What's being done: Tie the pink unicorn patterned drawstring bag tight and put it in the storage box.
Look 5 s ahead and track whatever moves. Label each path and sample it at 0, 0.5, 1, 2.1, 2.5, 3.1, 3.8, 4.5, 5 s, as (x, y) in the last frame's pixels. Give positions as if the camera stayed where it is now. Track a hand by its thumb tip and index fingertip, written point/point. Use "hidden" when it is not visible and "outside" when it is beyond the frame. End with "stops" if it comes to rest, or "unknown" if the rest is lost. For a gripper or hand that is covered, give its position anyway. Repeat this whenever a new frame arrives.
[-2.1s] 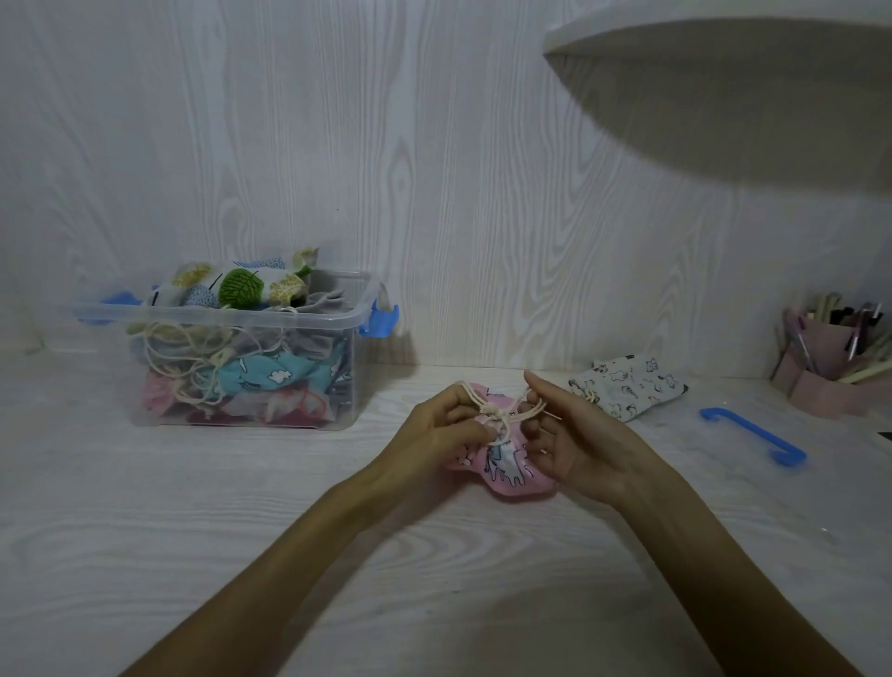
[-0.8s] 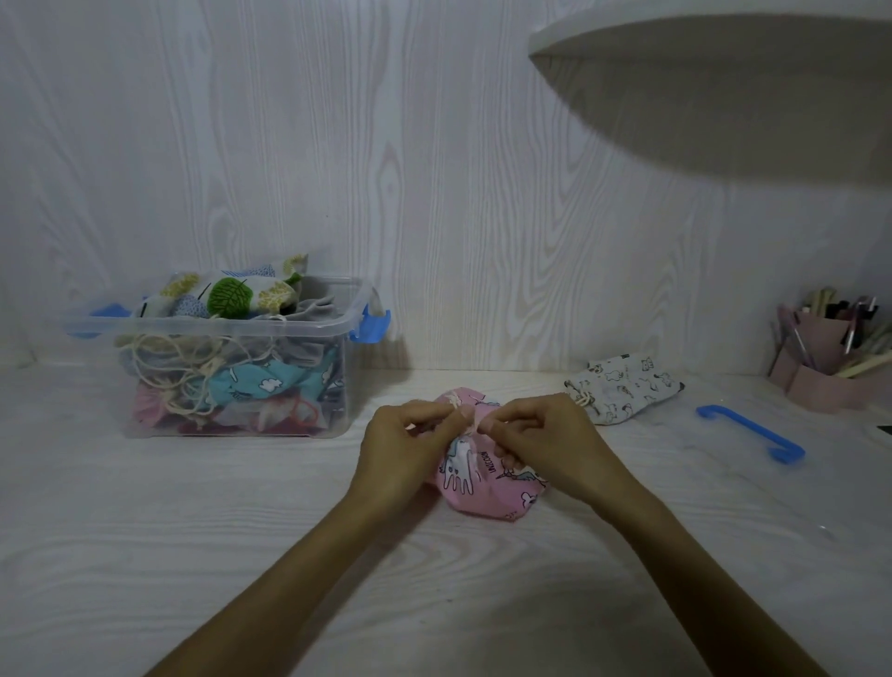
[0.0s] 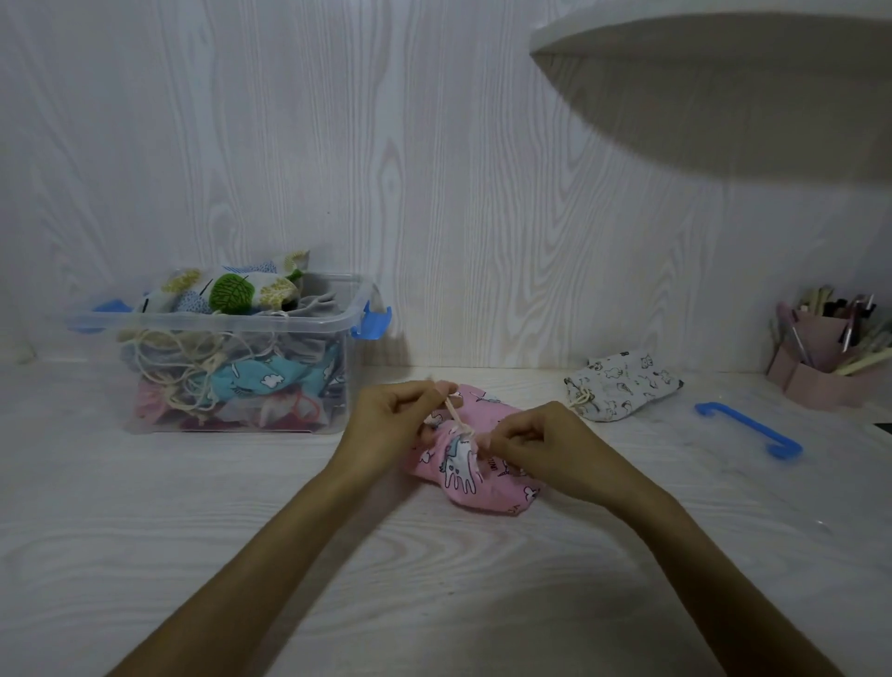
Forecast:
pink unicorn drawstring bag: (477, 452) (495, 468) (505, 462) (488, 454) (486, 453) (488, 454) (496, 456) (498, 447) (491, 460)
left hand: (444, 385)/(461, 394) (490, 447)/(469, 483) (502, 440)/(491, 485) (487, 447)/(492, 437) (472, 434)/(472, 416) (478, 427)/(467, 430) (478, 436)/(478, 425) (468, 409)/(466, 424) (459, 438)/(449, 445)
right hand: (473, 437)/(480, 461) (506, 383)/(534, 437) (515, 440)/(485, 408) (483, 443)/(471, 434) (488, 446)/(477, 451) (484, 421)/(482, 440) (488, 443)/(477, 436) (492, 398)/(476, 412) (480, 440)/(510, 464)

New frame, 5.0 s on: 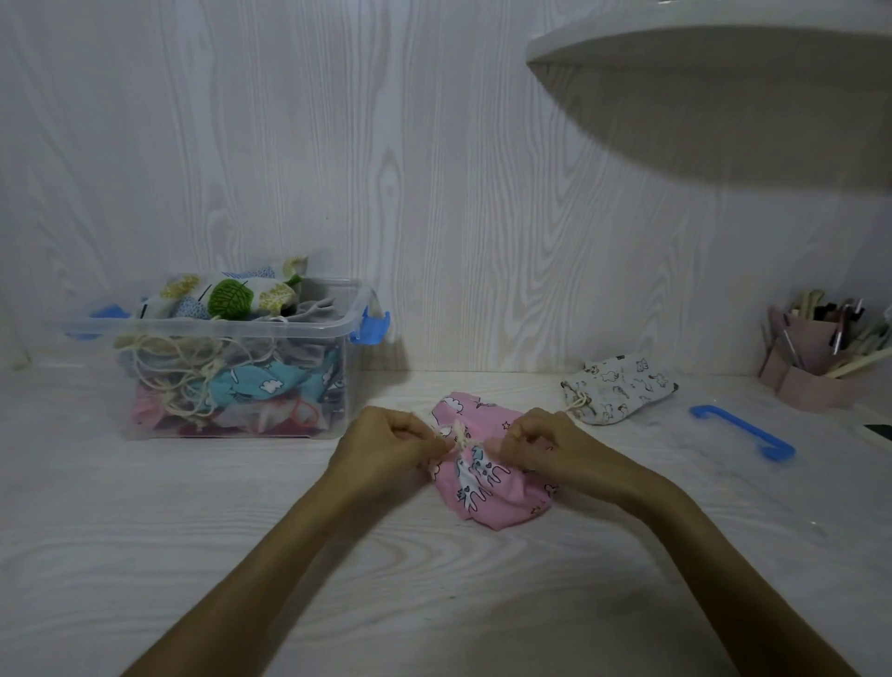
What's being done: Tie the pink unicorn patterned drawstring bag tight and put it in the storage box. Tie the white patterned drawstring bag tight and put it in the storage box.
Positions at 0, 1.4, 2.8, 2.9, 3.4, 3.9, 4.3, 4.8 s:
pink unicorn drawstring bag: (491, 463) (290, 290) (280, 296) stops
white patterned drawstring bag: (619, 389) (619, 389) (619, 389) (606, 385) (489, 409) (487, 389) (497, 407) (492, 405)
left hand: (459, 442)/(448, 449) (268, 274)/(261, 241) (539, 424)/(544, 410) (536, 421)/(540, 417) (456, 435)/(447, 416) (427, 397)/(430, 378) (388, 407)/(386, 421) (448, 422)/(443, 376)
right hand: (479, 444)/(509, 467) (305, 310)/(302, 315) (578, 416)/(576, 388) (571, 421)/(560, 403) (457, 463)/(462, 428) (539, 377)/(517, 376) (601, 399)/(594, 406) (513, 418)/(517, 394)

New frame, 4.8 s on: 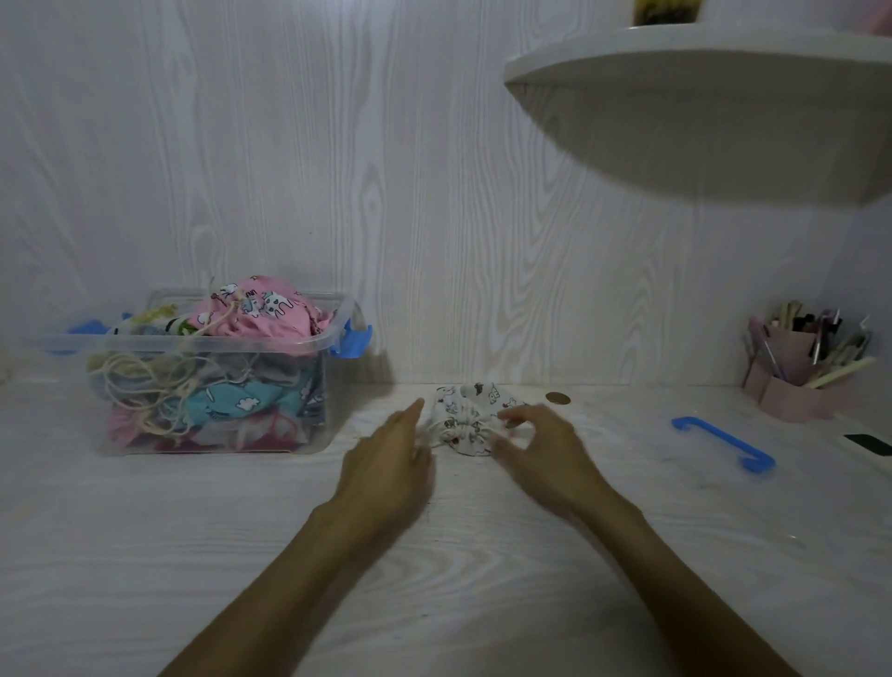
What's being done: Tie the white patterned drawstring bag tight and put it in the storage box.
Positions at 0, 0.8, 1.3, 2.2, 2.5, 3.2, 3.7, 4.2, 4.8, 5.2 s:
white patterned drawstring bag: (472, 419) (466, 435) (467, 434) (458, 427) (457, 431) (458, 441) (455, 435) (463, 443) (467, 442) (458, 437)
left hand: (428, 437)/(424, 390) (416, 443)/(409, 440) (415, 433)/(425, 464) (419, 421)/(432, 446) (427, 414)/(433, 409) (419, 427)/(434, 441) (487, 475)/(474, 501) (484, 459)/(466, 504) (450, 441)/(465, 466) (447, 421)/(459, 449)
right hand: (493, 432)/(498, 408) (469, 449)/(470, 428) (456, 467)/(454, 414) (437, 444)/(447, 411) (432, 447)/(442, 422) (452, 474)/(453, 482) (456, 407)/(467, 447) (469, 435)/(482, 464) (549, 370)/(536, 392) (456, 454)/(458, 440)

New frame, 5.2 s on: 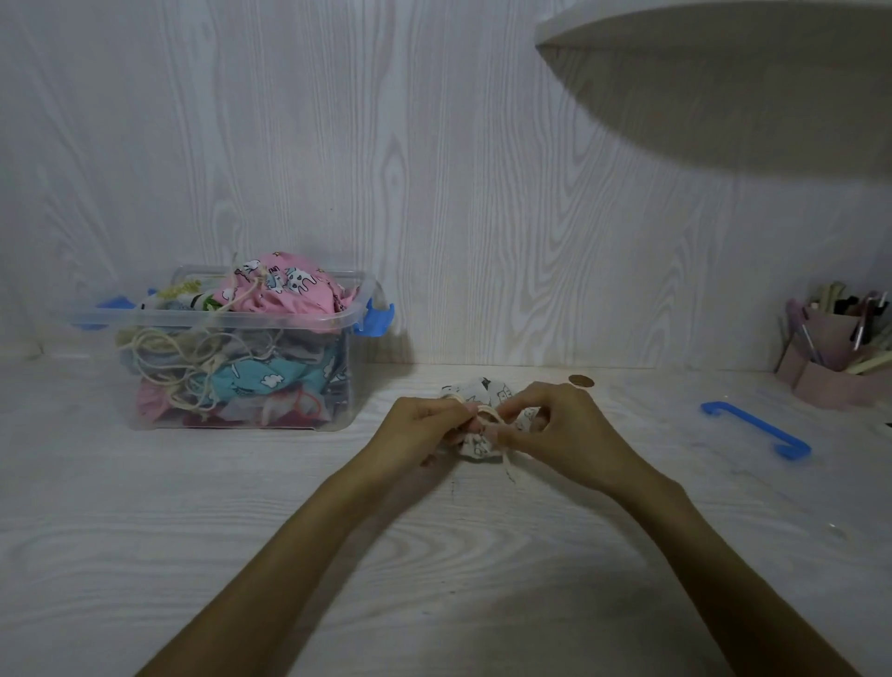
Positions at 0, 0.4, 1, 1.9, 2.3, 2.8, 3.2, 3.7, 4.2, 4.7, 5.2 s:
white patterned drawstring bag: (484, 416) (483, 415) (490, 427) (494, 449) (491, 450) (499, 453) (494, 464) (502, 420) (494, 449) (500, 449) (493, 426)
left hand: (473, 399)/(484, 428) (479, 403)/(486, 400) (483, 429)/(490, 414) (476, 419)/(477, 415) (483, 424)/(487, 424) (482, 411)/(476, 418) (472, 411)/(459, 421) (460, 379)/(462, 370) (448, 389)/(464, 397) (464, 411)/(477, 417) (454, 395)/(466, 396)
right hand: (481, 433)/(483, 419) (485, 428)/(484, 415) (477, 431)/(472, 418) (488, 414)/(482, 414) (513, 406)/(523, 405) (512, 405)/(529, 425) (539, 424)/(526, 381) (515, 380)/(513, 375) (472, 414)/(509, 451) (486, 433)/(507, 425) (493, 409)/(500, 417)

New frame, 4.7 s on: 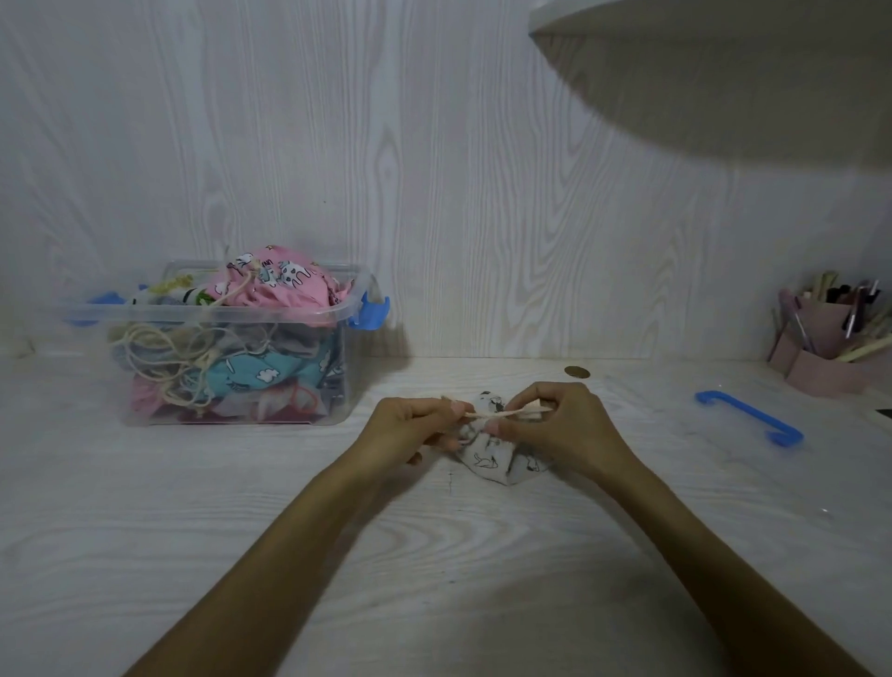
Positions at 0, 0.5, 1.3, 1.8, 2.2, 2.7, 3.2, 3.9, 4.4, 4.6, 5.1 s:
white patterned drawstring bag: (498, 441) (490, 418) (511, 445) (507, 459) (529, 465) (515, 446) (508, 456) (504, 444) (506, 452) (501, 435) (493, 453)
left hand: (461, 403)/(474, 409) (450, 388)/(463, 389) (521, 448)/(522, 475) (499, 430)/(499, 463) (491, 421)/(505, 445) (476, 401)/(477, 397) (479, 429)/(482, 414) (472, 397)/(474, 389) (474, 405)/(473, 401) (460, 389)/(462, 395) (454, 420)/(435, 442)
right hand: (483, 425)/(504, 417) (490, 401)/(497, 409) (495, 358)/(514, 404) (505, 447)/(481, 432) (501, 390)/(521, 422) (499, 441)/(521, 479) (481, 416)/(470, 410) (482, 411)/(476, 413) (489, 397)/(479, 400) (513, 379)/(510, 383) (486, 426)/(485, 424)

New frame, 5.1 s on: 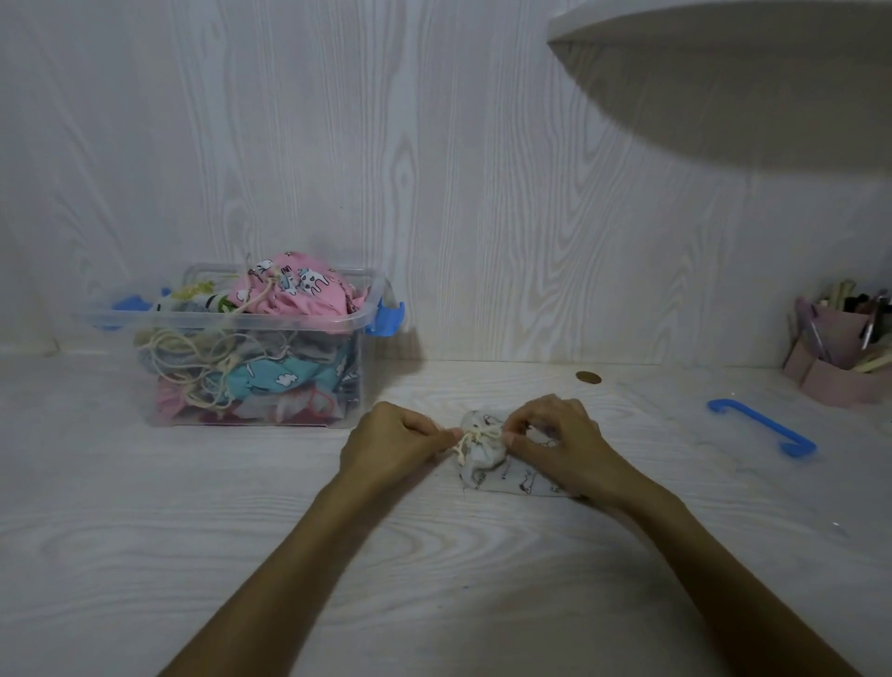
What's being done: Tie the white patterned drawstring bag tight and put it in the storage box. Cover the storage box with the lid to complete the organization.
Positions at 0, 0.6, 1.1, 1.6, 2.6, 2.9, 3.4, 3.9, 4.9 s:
white patterned drawstring bag: (505, 458) (510, 396) (300, 314) (306, 353) (307, 347) stops
clear lid with blue handle: (761, 438) (761, 438) hidden hidden (750, 427) (737, 421) (446, 234) (251, 277) (253, 291)
left hand: (468, 427)/(450, 449) (465, 353)/(471, 327) (203, 233)/(193, 200) (257, 316)/(270, 306) (649, 387)/(612, 368) (625, 357)/(600, 366) (312, 172)/(314, 217) (113, 251)/(98, 285) (136, 279)/(119, 304)
right hand: (500, 434)/(499, 431) (519, 362)/(506, 340) (347, 270)/(340, 240) (305, 311)/(302, 292) (848, 468)/outside (871, 458)/outside (555, 258)/(566, 265) (356, 279)/(381, 274) (357, 285)/(375, 298)

